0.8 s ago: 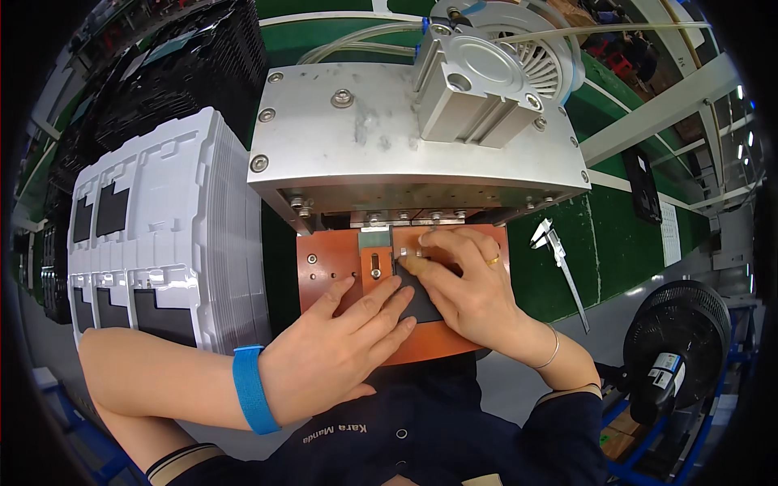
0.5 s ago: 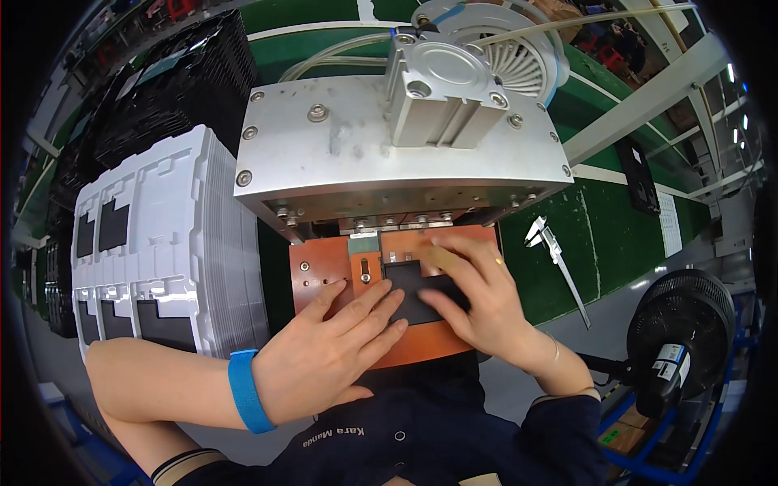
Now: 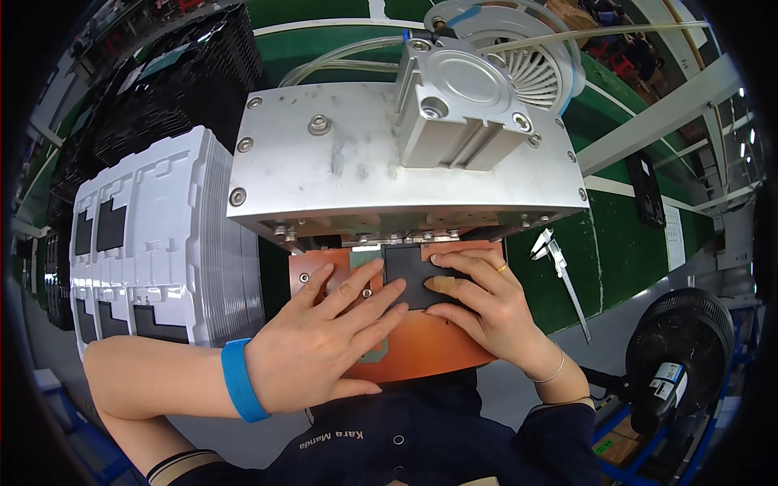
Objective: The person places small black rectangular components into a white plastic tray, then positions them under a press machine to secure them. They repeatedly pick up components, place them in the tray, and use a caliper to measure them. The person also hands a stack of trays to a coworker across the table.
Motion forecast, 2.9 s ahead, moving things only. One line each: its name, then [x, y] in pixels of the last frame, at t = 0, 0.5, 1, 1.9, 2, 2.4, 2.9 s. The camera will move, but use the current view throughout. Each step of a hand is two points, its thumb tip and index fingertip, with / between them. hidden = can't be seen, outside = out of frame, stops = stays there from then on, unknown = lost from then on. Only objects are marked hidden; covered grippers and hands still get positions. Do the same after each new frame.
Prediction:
flat black notched component: [419, 278] [419, 284] [418, 281] [407, 300] [423, 293] [439, 303] [455, 328]
left hand: [376, 390]/[396, 310] [376, 394]/[395, 317] [377, 387]/[396, 315] [345, 363]/[333, 358] [340, 339]/[331, 333] [368, 305]/[373, 285] [444, 315]/[435, 315]
right hand: [434, 311]/[436, 283] [433, 319]/[437, 290] [434, 315]/[438, 291] [430, 310]/[467, 299] [443, 304]/[478, 293] [459, 312]/[493, 304] [466, 288]/[450, 266]

